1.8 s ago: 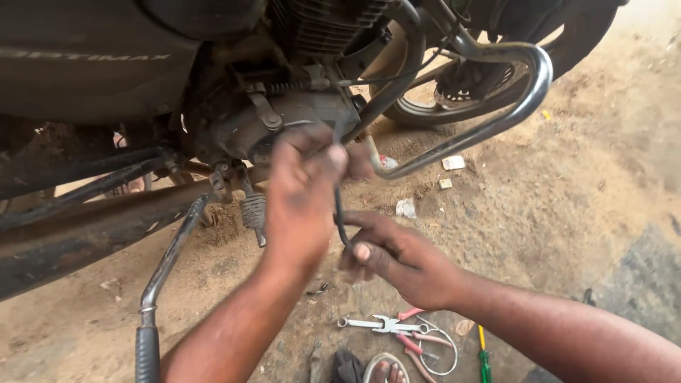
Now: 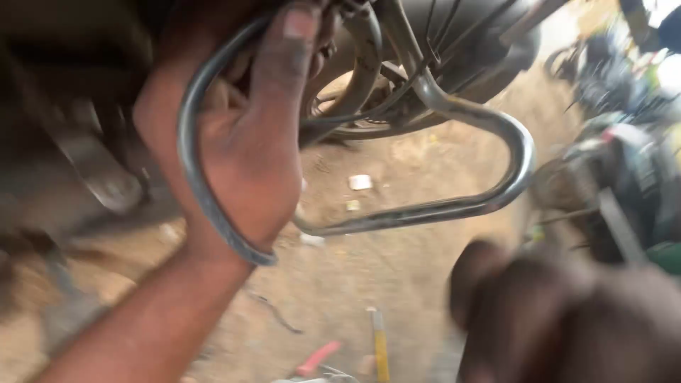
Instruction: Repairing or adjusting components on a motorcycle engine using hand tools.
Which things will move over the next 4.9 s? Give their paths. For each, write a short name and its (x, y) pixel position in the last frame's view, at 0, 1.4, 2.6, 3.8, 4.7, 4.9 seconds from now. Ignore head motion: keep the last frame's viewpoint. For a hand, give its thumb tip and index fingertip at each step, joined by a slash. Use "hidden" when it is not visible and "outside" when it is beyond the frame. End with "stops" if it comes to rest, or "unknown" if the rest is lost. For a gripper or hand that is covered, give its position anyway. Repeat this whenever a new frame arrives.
black ignition cable: (189, 149) (348, 55) (412, 11) (234, 78) (227, 131) (244, 126)
left hand: (300, 46)/(297, 30) (265, 28)/(319, 33) outside outside outside outside
right hand: (627, 367)/(557, 360) (448, 215)/(419, 192) (464, 206)/(409, 192) (518, 144)/(516, 123) (465, 164)/(459, 157) (462, 160)/(458, 152)

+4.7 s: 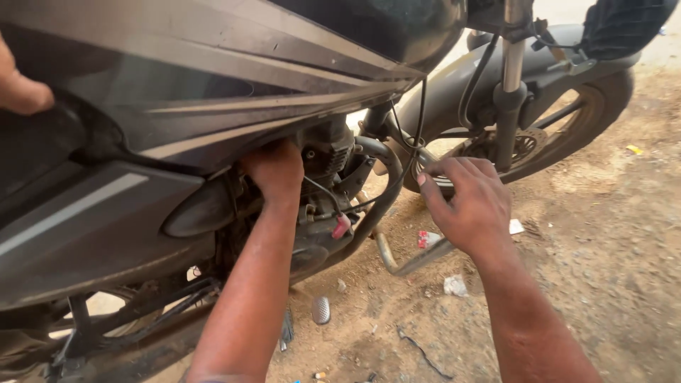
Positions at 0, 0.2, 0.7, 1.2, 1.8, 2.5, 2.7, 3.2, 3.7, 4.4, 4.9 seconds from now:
black ignition cable: (321, 188) (323, 185) (336, 185) (337, 183) (336, 187) (333, 187) (335, 182) (312, 201) (315, 198) (323, 186) (324, 194)
left hand: (281, 131)/(257, 124) (286, 125)/(257, 120) (297, 123)/(273, 118) (301, 123)/(275, 114) (302, 117)/(292, 103) (295, 118)/(282, 107) (295, 113)/(279, 102) (282, 123)/(290, 131) (277, 124)/(270, 125) (282, 123)/(263, 123) (313, 159)/(294, 146)
right hand: (423, 179)/(432, 172) (422, 176)/(431, 168) (423, 171)/(432, 166) (420, 176)/(429, 172) (423, 174)/(433, 170) (423, 175)/(433, 173) (421, 178)/(432, 174) (420, 174)/(430, 170) (419, 172)/(428, 168) (420, 179)/(431, 175) (435, 181)/(446, 176)

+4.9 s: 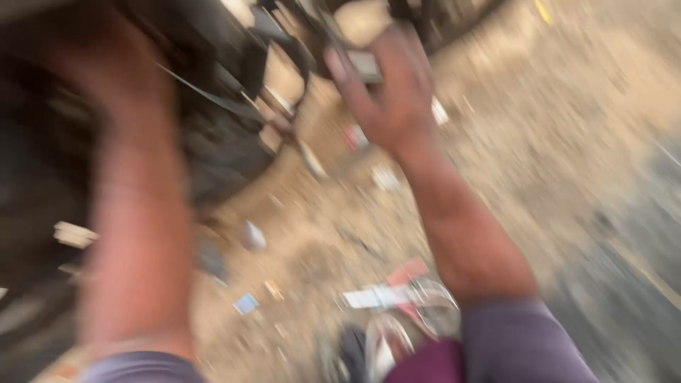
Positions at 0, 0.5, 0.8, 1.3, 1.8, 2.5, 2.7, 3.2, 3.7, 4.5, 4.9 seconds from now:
red-handled pliers: (396, 281) (396, 281) (317, 294) (292, 188) outside outside outside outside outside outside outside
black ignition cable: (208, 96) (168, 92) (128, 89) (38, 40) (14, 61) outside (14, 74) stops
left hand: (169, 43)/(129, 24) (163, 81)/(133, 68) (50, 41)/outside (80, 87)/(25, 26) (61, 82)/(9, 39) (37, 61)/outside (63, 28)/(49, 5) outside outside outside outside
right hand: (340, 53)/(355, 44) (389, 262)/(383, 234) (390, 287)/(389, 278) (288, 248)/(263, 206) (231, 89)/(203, 50) (173, 22)/outside (164, 24)/outside (160, 47)/(118, 23) (150, 26)/outside (134, 31)/outside (167, 25)/outside

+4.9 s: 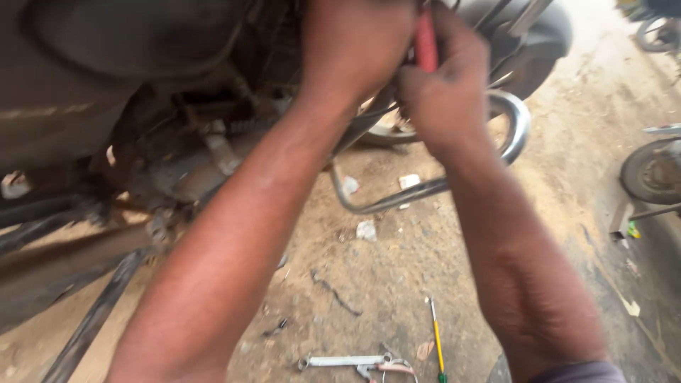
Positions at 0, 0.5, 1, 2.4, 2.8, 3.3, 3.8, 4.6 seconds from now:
red-handled pliers: (425, 37) (427, 33) (416, 35) (408, 45) (413, 41) (411, 40) (415, 28) (390, 33)
left hand: (422, 17)/(422, 29) outside/(397, 5) outside/(393, 16) (319, 47)/(313, 30) (318, 58)/(310, 29) (311, 53)/(305, 25) (398, 111)/(387, 71) (408, 11)/outside
right hand: (395, 70)/(396, 27) (397, 80)/(395, 15) (383, 69)/(375, 32) (392, 85)/(381, 22) (395, 81)/(388, 20) (398, 72)/(386, 30) (402, 59)/(418, 6) (374, 66)/(368, 26)

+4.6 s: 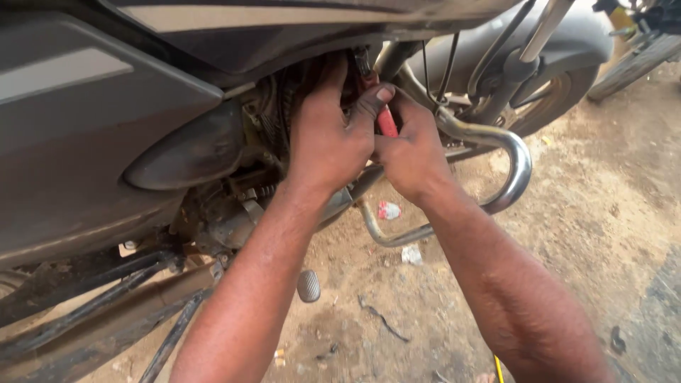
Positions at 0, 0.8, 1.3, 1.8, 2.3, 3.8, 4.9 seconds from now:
red-handled pliers: (378, 101) (391, 119) (402, 113) (357, 128) (354, 124) (378, 128) (390, 184)
left hand: (385, 87)/(364, 65) (353, 98)/(339, 82) (356, 98)/(347, 77) (349, 95)/(334, 65) (351, 93)/(337, 62) (355, 95)/(343, 68) (308, 96)/(287, 86)
right hand: (365, 133)/(358, 96) (334, 148)/(342, 100) (339, 149)/(345, 96) (337, 151)/(354, 99) (344, 153)/(347, 96) (349, 152)/(354, 108) (375, 225)/(366, 202)

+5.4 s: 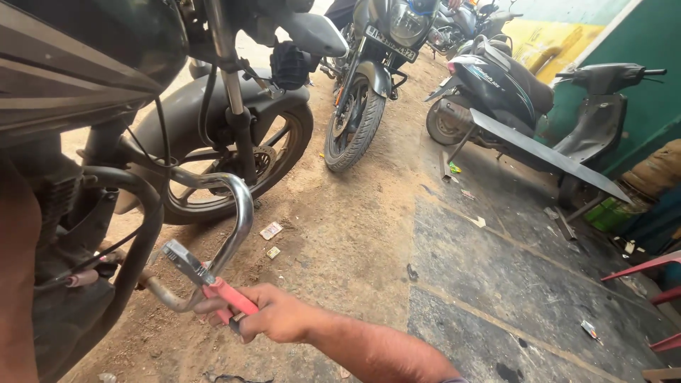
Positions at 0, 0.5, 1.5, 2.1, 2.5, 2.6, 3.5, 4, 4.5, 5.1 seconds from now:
red-handled pliers: (213, 285) (216, 291) (270, 364) (258, 365) stops
black ignition cable: hidden hidden hidden (21, 250) (9, 263) (2, 268) outside outside outside (85, 288)
red spark plug cap: (83, 279) (83, 279) (83, 279) (118, 276) (139, 279) (147, 275) (121, 296) (122, 306) (111, 304) (210, 274)
right hand: (244, 335)/(203, 309) (245, 339)/(206, 314) (289, 376)/(276, 370) (131, 277)/(122, 254) (158, 282)/(150, 252) (167, 276)/(156, 253) (164, 290)/(144, 287) (178, 253)/(129, 287) (154, 278)/(141, 277) (190, 279)/(178, 275)

